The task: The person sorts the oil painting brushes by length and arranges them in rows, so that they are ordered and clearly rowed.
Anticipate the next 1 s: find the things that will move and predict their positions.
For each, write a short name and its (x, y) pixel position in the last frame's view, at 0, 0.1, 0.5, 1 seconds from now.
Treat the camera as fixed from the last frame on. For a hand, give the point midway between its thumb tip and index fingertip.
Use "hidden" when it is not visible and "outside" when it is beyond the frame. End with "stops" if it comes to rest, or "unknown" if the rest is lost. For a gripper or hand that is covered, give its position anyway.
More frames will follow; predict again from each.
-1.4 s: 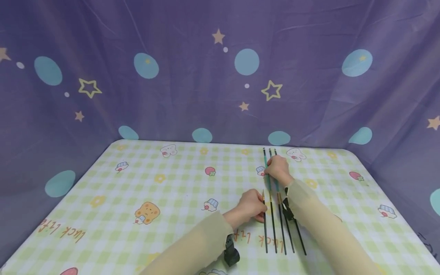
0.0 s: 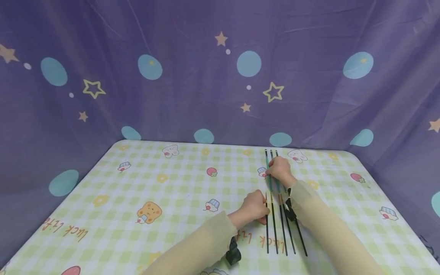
left hand: (261, 207) (261, 207) (255, 204) (240, 191)

